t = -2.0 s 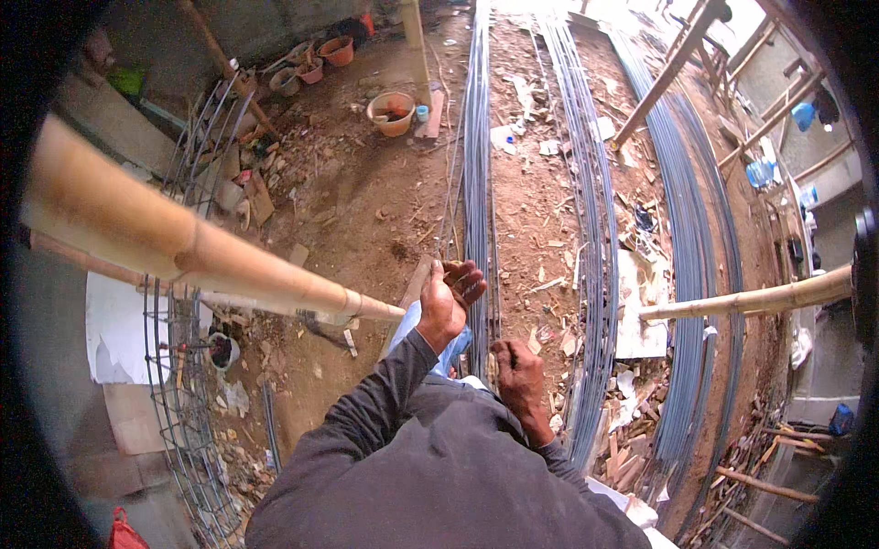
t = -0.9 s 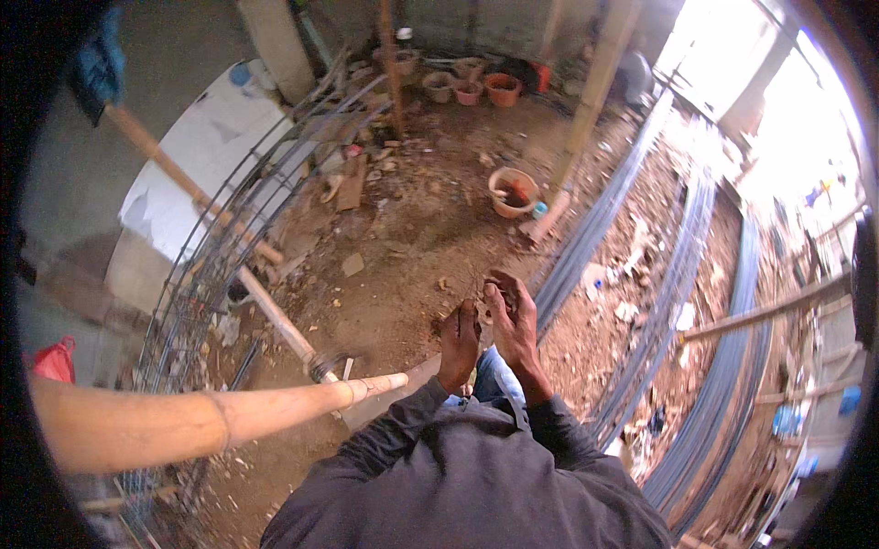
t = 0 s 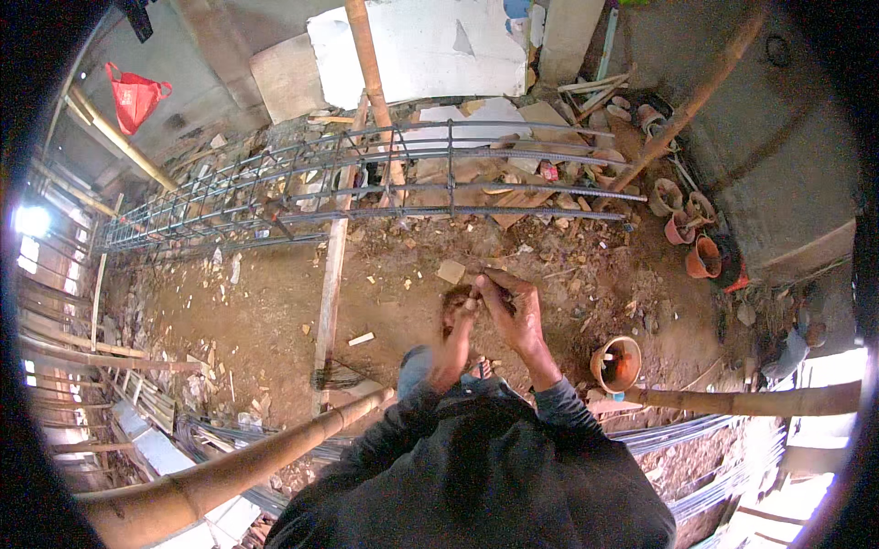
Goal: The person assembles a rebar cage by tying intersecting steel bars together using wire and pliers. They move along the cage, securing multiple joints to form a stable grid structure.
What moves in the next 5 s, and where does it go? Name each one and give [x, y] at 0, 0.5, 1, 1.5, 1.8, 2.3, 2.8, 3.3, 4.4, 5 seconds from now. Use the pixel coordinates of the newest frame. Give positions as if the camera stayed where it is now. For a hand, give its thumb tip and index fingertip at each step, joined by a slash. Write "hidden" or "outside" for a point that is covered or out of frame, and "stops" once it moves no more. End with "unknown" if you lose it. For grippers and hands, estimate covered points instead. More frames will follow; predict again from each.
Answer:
thin tie wire: [475, 285] [416, 261] [375, 294] [368, 297] [362, 304] [420, 274] [496, 274] [486, 269] [441, 218] [436, 203]
left hand: [465, 300]/[467, 288] [404, 257]/[414, 254] [364, 288]/[372, 288] [359, 292]/[365, 291] [357, 299]/[361, 299] [413, 274]/[412, 273] [439, 225]/[438, 223] [437, 224]/[435, 218] [443, 201]/[437, 200] [429, 188]/[427, 194]
right hand: [477, 282]/[474, 277] [424, 269]/[425, 267] [377, 291]/[383, 297] [368, 296]/[375, 302] [360, 303]/[372, 308] [427, 275]/[425, 268] [496, 276]/[497, 275] [488, 276]/[486, 273] [445, 218]/[443, 220] [436, 213]/[438, 210]

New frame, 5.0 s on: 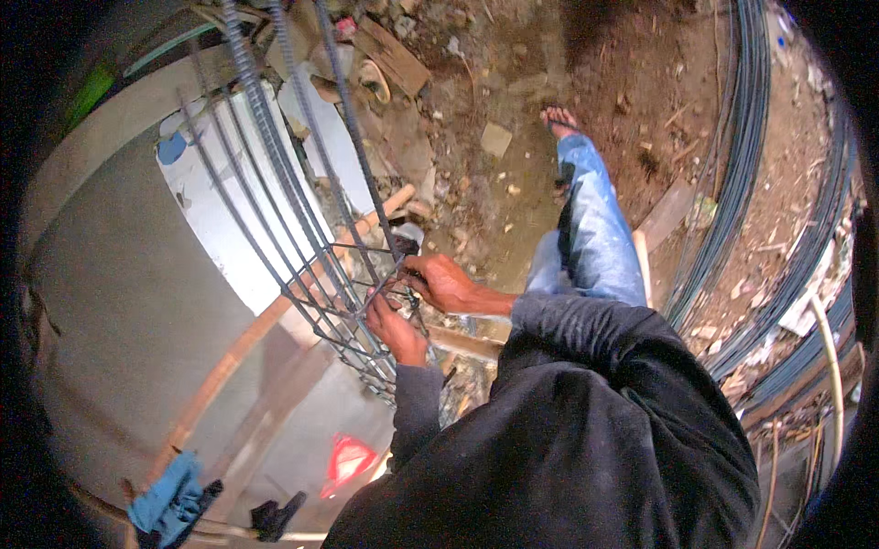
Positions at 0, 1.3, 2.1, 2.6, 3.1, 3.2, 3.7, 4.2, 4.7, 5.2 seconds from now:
thin tie wire: [394, 277] [400, 285] [411, 287] [410, 281] [412, 276] [413, 278] [413, 289] stops
left hand: [376, 293]/[386, 283] [391, 306]/[396, 297] [398, 303]/[399, 290] [404, 296]/[406, 284] [414, 293]/[414, 283] [414, 292]/[413, 282] [418, 291]/[410, 281] [419, 289]/[414, 283] [415, 286]/[408, 278] [411, 291]/[400, 281]
right hand: [407, 283]/[404, 276] [412, 285]/[422, 281] [432, 282]/[421, 277] [440, 273]/[424, 270] [429, 274]/[428, 267] [424, 279]/[426, 267] [415, 300]/[423, 293] [420, 292]/[429, 287] [420, 289]/[422, 281] [416, 297]/[415, 283]

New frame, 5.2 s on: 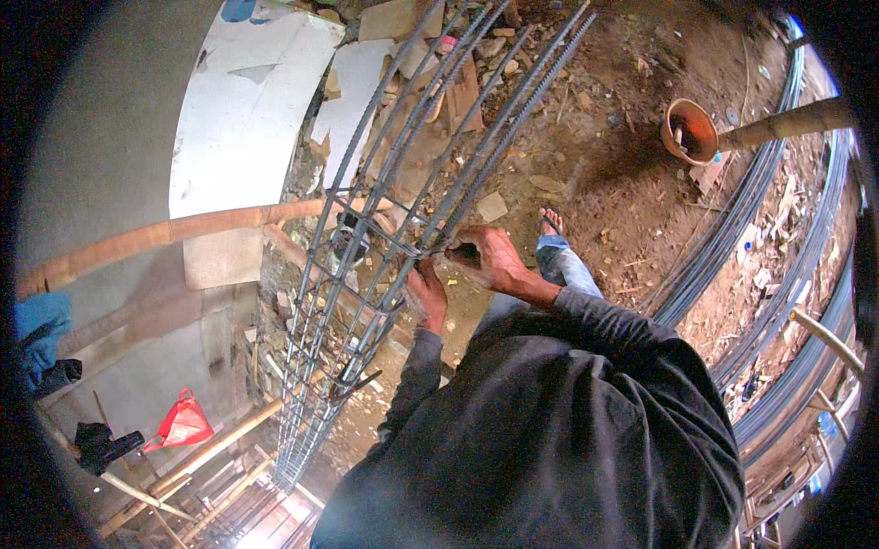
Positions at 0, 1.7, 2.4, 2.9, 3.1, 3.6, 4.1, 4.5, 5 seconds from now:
thin tie wire: [434, 253] [436, 256] [438, 247] [445, 242] [444, 240] [439, 240] stops
left hand: [425, 259]/[413, 248] [432, 258]/[430, 256] [435, 255]/[423, 245] [443, 253]/[441, 247] [443, 248]/[442, 245] [441, 248]/[441, 242] [439, 243]/[426, 235] [439, 238]/[430, 234] [435, 235]/[429, 232]
right hand: [453, 258]/[456, 248] [456, 241]/[456, 231] [449, 236]/[443, 232] [469, 226]/[469, 217] [468, 223]/[469, 213] [440, 232]/[447, 239] [457, 239]/[450, 235] [452, 245]/[451, 243] [457, 243]/[456, 235]

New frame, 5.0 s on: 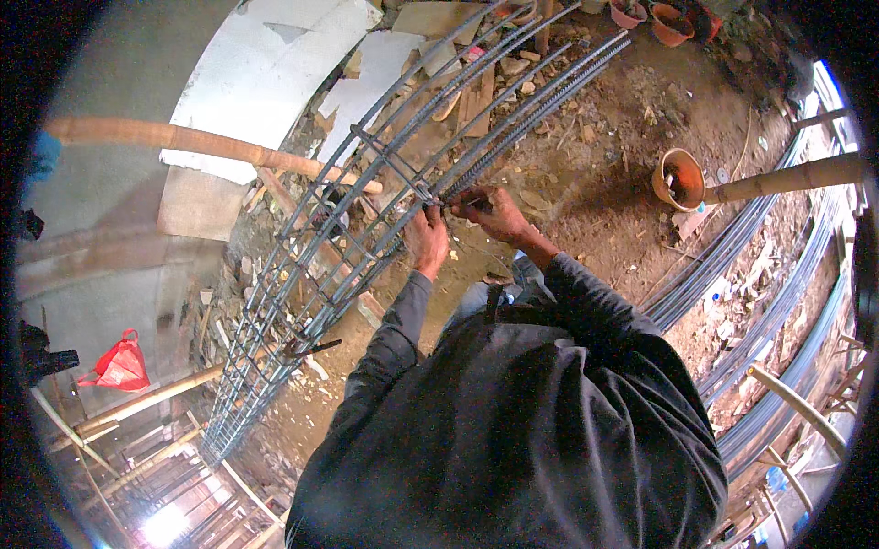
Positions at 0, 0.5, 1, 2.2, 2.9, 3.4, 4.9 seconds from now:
orange and black handled pliers: [315, 350] [315, 350] [315, 350] [315, 350] [315, 350] [304, 347] [557, 253]
thin tie wire: [439, 203] [437, 204] [441, 201] [448, 202] hidden hidden [458, 188]
left hand: [435, 204]/[427, 202] [437, 203]/[427, 207] [434, 207]/[425, 200] [446, 206]/[447, 212] [474, 189]/[462, 173] [465, 165]/[446, 148] [466, 218]/[449, 190]
right hand: [457, 211]/[457, 206] [452, 222]/[450, 209] [454, 210]/[458, 210] [462, 200]/[446, 210] [313, 339]/[311, 324] [303, 337]/[292, 328] [528, 255]/[527, 251]

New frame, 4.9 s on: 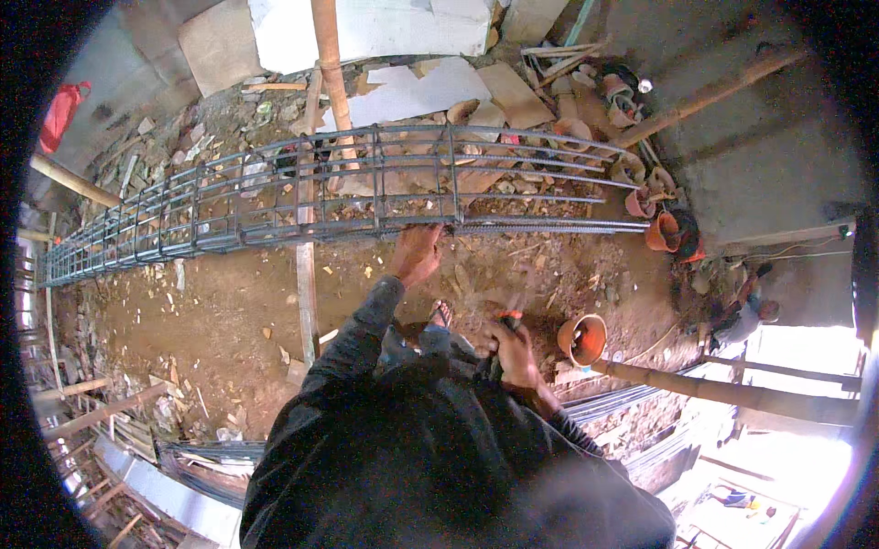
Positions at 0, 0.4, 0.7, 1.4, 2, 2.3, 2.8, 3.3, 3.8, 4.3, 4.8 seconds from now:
orange and black handled pliers: [508, 327] [451, 296] [444, 276] [445, 273] [430, 275] [443, 268] [441, 265] [405, 269] [425, 283] [431, 290] [448, 291]
thin tie wire: [450, 228] [427, 230] [421, 225] [405, 226] [375, 216] [360, 196] [358, 197] [385, 219] [412, 237] [423, 236] [428, 236]
left hand: [436, 254]/[443, 224] [416, 250]/[421, 222] [413, 248]/[418, 228] [404, 248]/[405, 219] [398, 239]/[409, 215] [393, 232]/[406, 206] [393, 235]/[403, 216] [398, 266]/[386, 229] [452, 275]/[448, 272] [454, 282]/[460, 280] [459, 259]/[444, 280]
right hand: [490, 314]/[487, 311] [439, 315]/[439, 302] [436, 290]/[434, 293] [441, 279]/[436, 281] [426, 307]/[415, 303] [436, 296]/[442, 284] [433, 285]/[440, 279] [413, 300]/[410, 294] [417, 311]/[402, 323] [435, 306]/[411, 313] [484, 323]/[493, 304]

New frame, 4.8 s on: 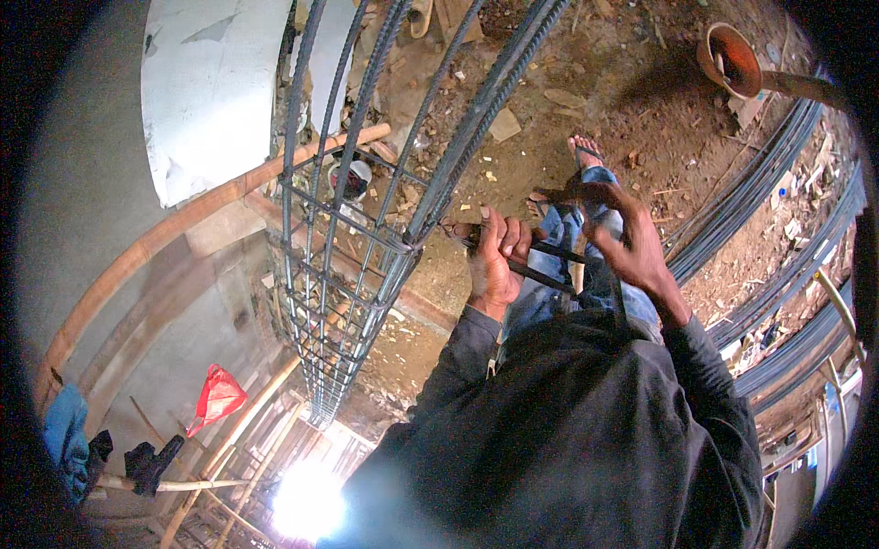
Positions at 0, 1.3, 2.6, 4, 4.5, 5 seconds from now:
orange and black handled pliers: [511, 251] [484, 271] [507, 243] [524, 241] [512, 297] [552, 346]
thin tie wire: [431, 231] [427, 234] [412, 236] [412, 236] [412, 236] hidden
left hand: [485, 207]/[497, 240] [482, 256]/[495, 249] [511, 219]/[519, 207] [500, 242]/[511, 219] [491, 318]/[491, 283] [540, 378]/[538, 352]
right hand: [584, 245]/[582, 192] [512, 336]/[502, 325] [541, 259]/[538, 234] [571, 258]/[532, 226] [531, 313]/[535, 282] [565, 341]/[563, 328]

